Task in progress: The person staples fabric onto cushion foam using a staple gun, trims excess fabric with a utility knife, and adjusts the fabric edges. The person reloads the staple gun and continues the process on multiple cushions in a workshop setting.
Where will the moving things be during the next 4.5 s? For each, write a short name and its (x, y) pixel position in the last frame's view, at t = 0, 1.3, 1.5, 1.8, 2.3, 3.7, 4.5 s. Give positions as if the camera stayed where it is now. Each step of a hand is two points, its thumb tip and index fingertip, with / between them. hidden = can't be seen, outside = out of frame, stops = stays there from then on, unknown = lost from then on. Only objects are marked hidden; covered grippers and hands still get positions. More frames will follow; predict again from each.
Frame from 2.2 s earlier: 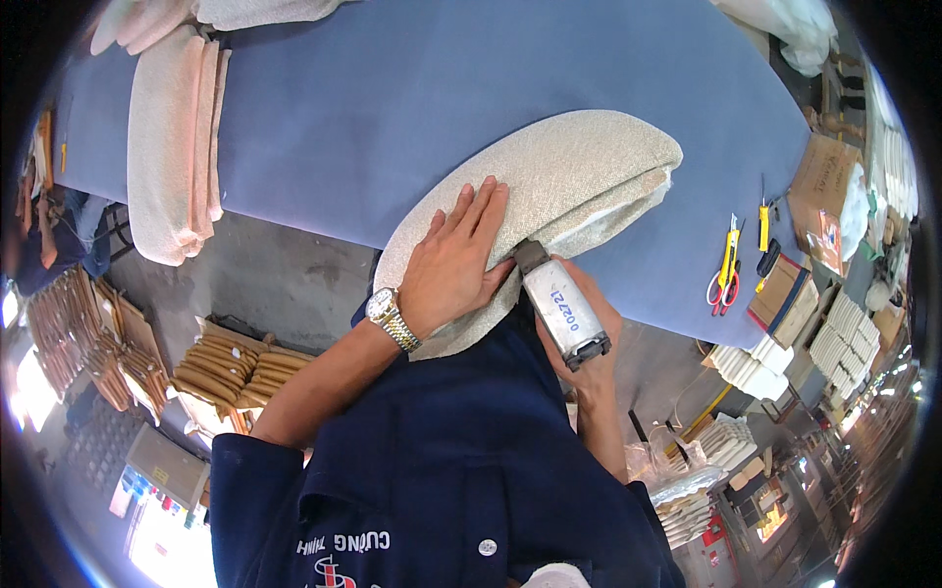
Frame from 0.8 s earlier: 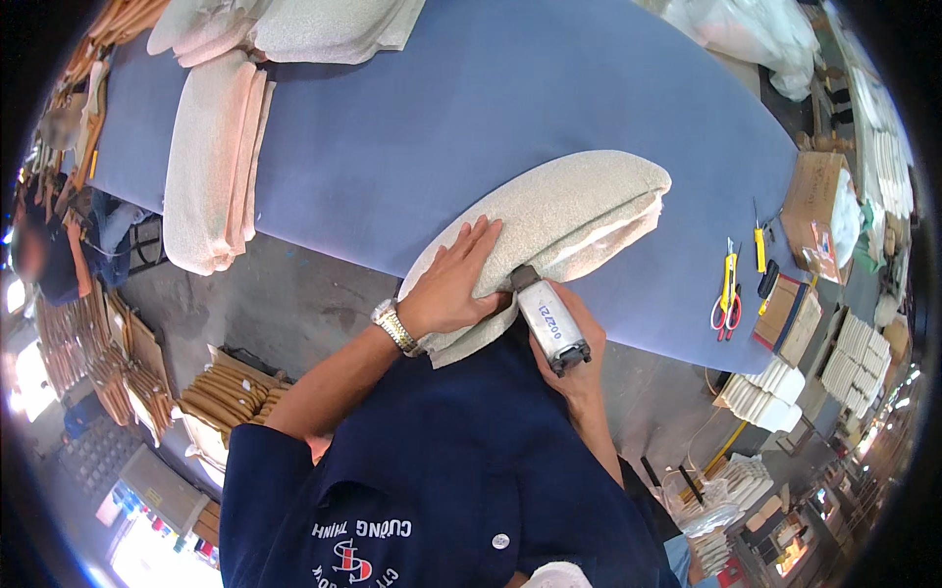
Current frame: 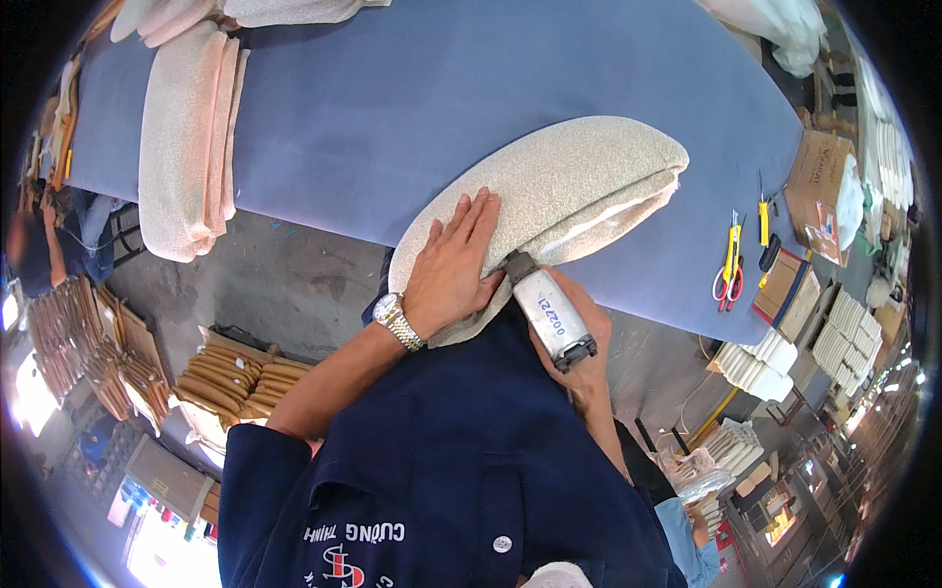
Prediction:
silver pneumatic staple gun: (552, 312) (506, 295) (500, 275) (505, 274) (500, 314) (492, 335) (491, 313)
left hand: (491, 275)/(492, 194) (462, 277)/(493, 192) (450, 246)/(466, 175) (463, 258)/(465, 182) (451, 266)/(451, 193) (447, 281)/(464, 204) (435, 284)/(432, 203)
right hand: (531, 318)/(545, 269) (491, 310)/(508, 261) (484, 294)/(500, 246) (486, 292)/(503, 245) (481, 322)/(503, 273) (473, 342)/(490, 295) (465, 320)/(484, 273)

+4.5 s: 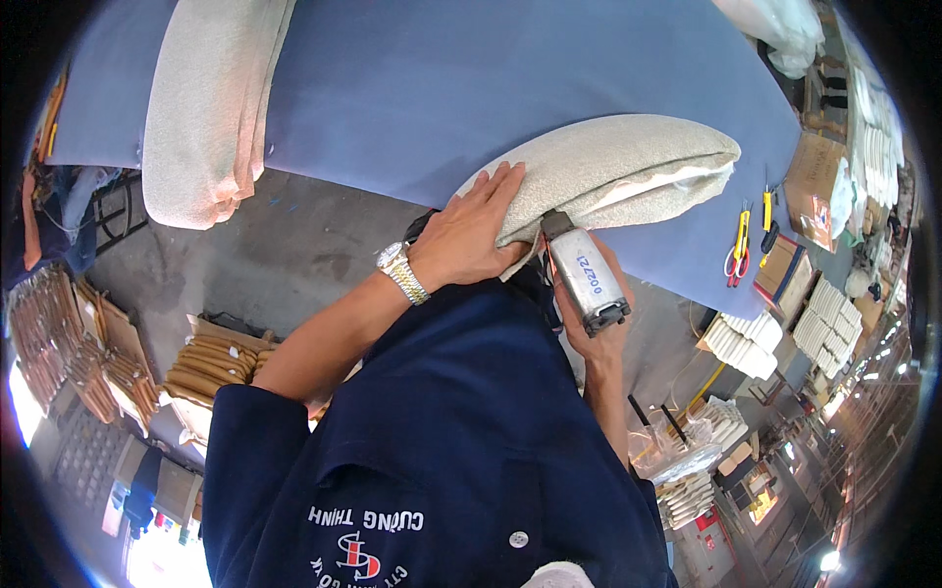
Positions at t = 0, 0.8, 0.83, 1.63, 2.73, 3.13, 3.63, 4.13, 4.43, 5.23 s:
beige upholstered cushion: (596, 176) (593, 198) (594, 197) (561, 132) stops
silver pneumatic staple gun: (586, 275) (607, 306) (610, 310) (630, 369) (664, 465) (699, 454) (732, 425) (746, 418) (753, 401) (778, 394)
flat wooden box lid: (796, 285) (796, 285) (796, 285) (796, 285) (796, 285) (795, 286) (796, 276) (775, 230) (767, 223) (796, 253)
left hand: (518, 248)/(517, 167) (537, 269)/(544, 198) (541, 269)/(552, 202) (550, 243)/(577, 194) (712, 368)/(710, 353) (784, 283)/(778, 269) (793, 256)/(783, 249) (759, 231)/(764, 220) (756, 231)/(759, 220) (782, 271)/(778, 260)
right hand: (558, 282)/(579, 237) (575, 311)/(592, 280) (578, 315)/(594, 286) (611, 358)/(638, 342) (661, 491)/(672, 480) (697, 473)/(706, 463) (733, 435)/(738, 427) (747, 425)/(750, 414) (753, 408)/(758, 394) (777, 395)/(783, 386)

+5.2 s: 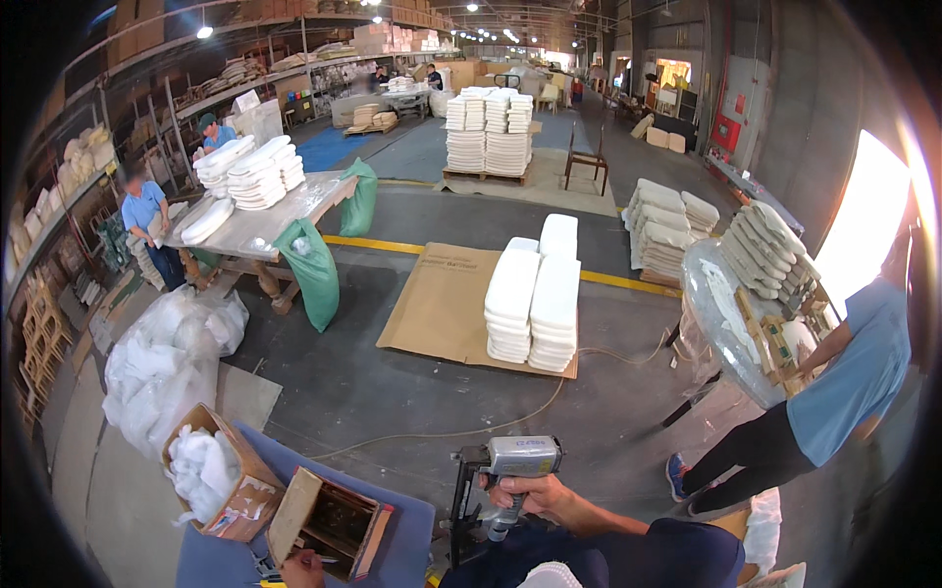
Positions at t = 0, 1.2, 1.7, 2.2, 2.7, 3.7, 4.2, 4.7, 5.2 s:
silver pneumatic staple gun: (503, 478) outside hidden hidden hidden hidden hidden hidden hidden
flat wooden box lid: (293, 514) (316, 530) stops
left hand: (317, 554)/(314, 551) outside unknown
right hand: (503, 485)/(485, 465) (607, 559)/(581, 578) outside unknown

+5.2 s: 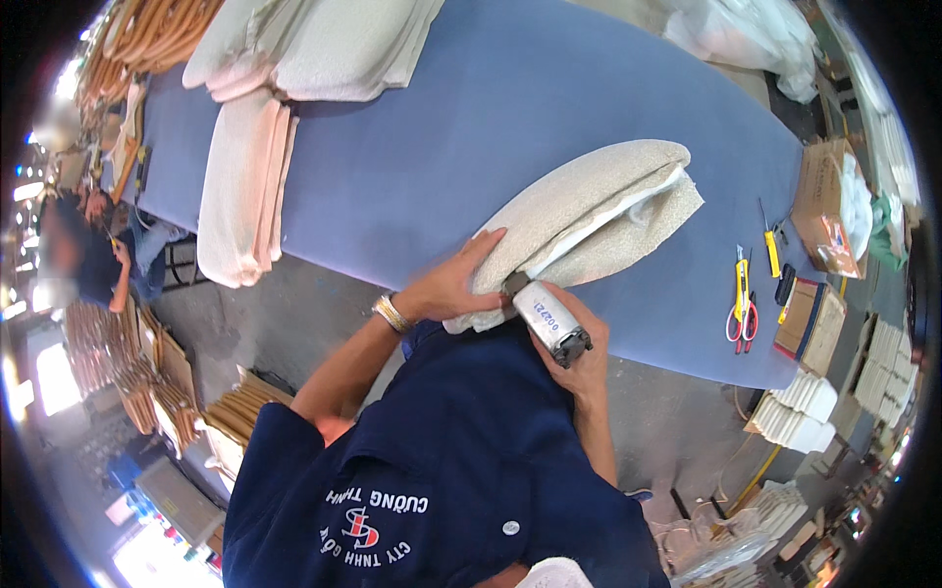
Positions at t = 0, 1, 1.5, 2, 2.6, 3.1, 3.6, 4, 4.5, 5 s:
beige upholstered cushion: (577, 228) (573, 227) (571, 225) (570, 226) (569, 226) (568, 231) (563, 214) (569, 188) (482, 208) (483, 219)
silver pneumatic staple gun: (549, 320) (528, 326) (521, 337) (512, 332) (505, 334) (496, 345) (596, 326) (654, 267) stops
yellow and black utility knife: (740, 282) (740, 282) (740, 282) (740, 282) (740, 282) (740, 282) (740, 282) (740, 282) (740, 267) (647, 189)
left hand: (504, 299)/(502, 229) (498, 309)/(492, 238) (491, 309)/(485, 245) (486, 310)/(467, 246) (484, 311)/(470, 245) (476, 311)/(469, 255) (462, 275)/(451, 217) (545, 191)/(547, 136) (482, 212)/(536, 214) (466, 195)/(477, 148)
right hand: (535, 330)/(546, 283) (520, 338)/(529, 293) (515, 347)/(525, 303) (505, 342)/(516, 298) (501, 345)/(509, 301) (495, 356)/(503, 311) (577, 339)/(600, 298) (709, 278)/(724, 274) (733, 281)/(742, 277) (669, 181)/(663, 147)

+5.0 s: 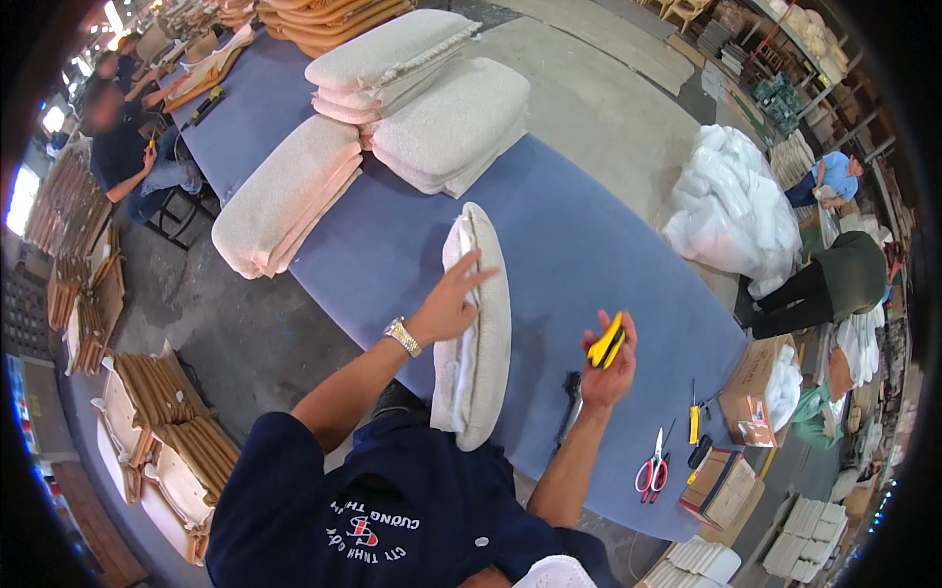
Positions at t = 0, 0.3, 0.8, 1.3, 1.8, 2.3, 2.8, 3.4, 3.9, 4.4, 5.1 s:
yellow and black utility knife: (606, 343) (591, 274) (525, 246) (515, 245) (516, 248) (526, 292) (529, 311) (530, 412) (516, 433) (522, 449) (513, 476)
narrow beige fabric strip: hidden hidden hidden hidden hidden (491, 254) (506, 243) (535, 260) (481, 288) (489, 310) (470, 301)
left hand: (471, 303)/(495, 272) (475, 234)/(456, 224) (479, 229)/(477, 237) (487, 228)/(486, 236) (485, 226)/(481, 235) (478, 227)/(474, 235) (506, 210)/(502, 216) (553, 185)/(547, 192) (493, 330)/(463, 338) (506, 358)/(487, 378) (479, 317)/(481, 341)
right hand: (624, 342)/(628, 318) (582, 276)/(576, 252) (505, 238)/(513, 221) (501, 237)/(505, 222) (501, 244)/(503, 229) (509, 285)/(512, 268) (513, 298)/(516, 283) (513, 393)/(521, 379) (499, 416)/(510, 399) (507, 431)/(516, 416) (494, 457)/(503, 441)

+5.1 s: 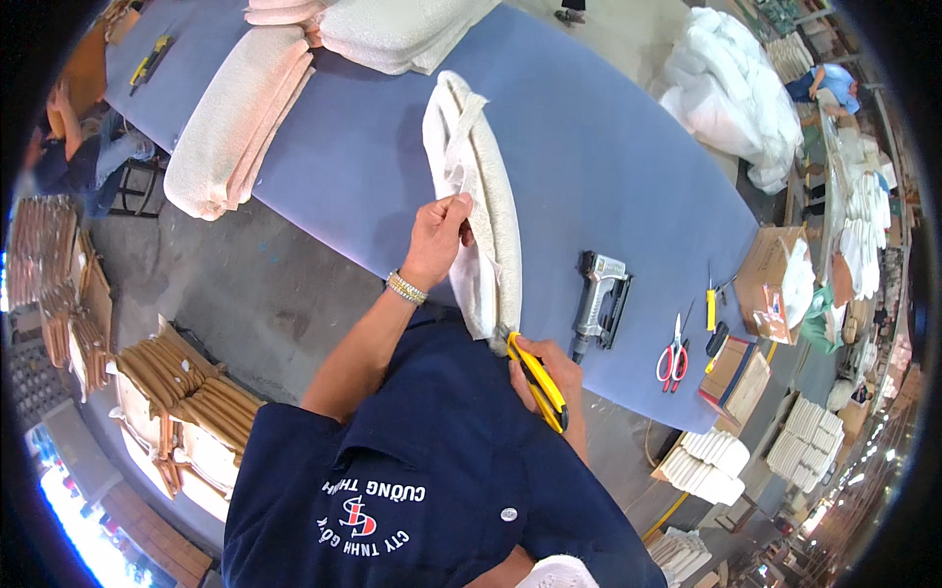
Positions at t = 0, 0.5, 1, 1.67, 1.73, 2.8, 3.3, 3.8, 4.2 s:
beige upholstered cushion: (478, 206) (461, 214) (435, 229) stops
yellow and black utility knife: (537, 382) (603, 324) (640, 288) stops
flat wooden box lid: (746, 388) (746, 388) (746, 388) (746, 388) (746, 388) (750, 387) (733, 366) (737, 374) (773, 388)
narrow beige fabric strip: (459, 184) (432, 186) (468, 273) (515, 490) (509, 499) hidden hidden hidden hidden
left hand: (473, 201)/(479, 228) (445, 213)/(444, 222) (457, 304)/(453, 296) (462, 483)/(485, 465) (463, 471)/(485, 450) (622, 408)/(626, 387) (627, 391)/(630, 369) (661, 406)/(667, 384) (742, 415)/(757, 389)
right hand: (513, 361)/(521, 342) (652, 285)/(664, 275) (471, 276)/(476, 239) (507, 484)/(506, 478) (512, 500)/(511, 495) (741, 415)/(741, 410) (730, 362)/(745, 355) (721, 379)/(741, 366) (751, 416)/(759, 399)

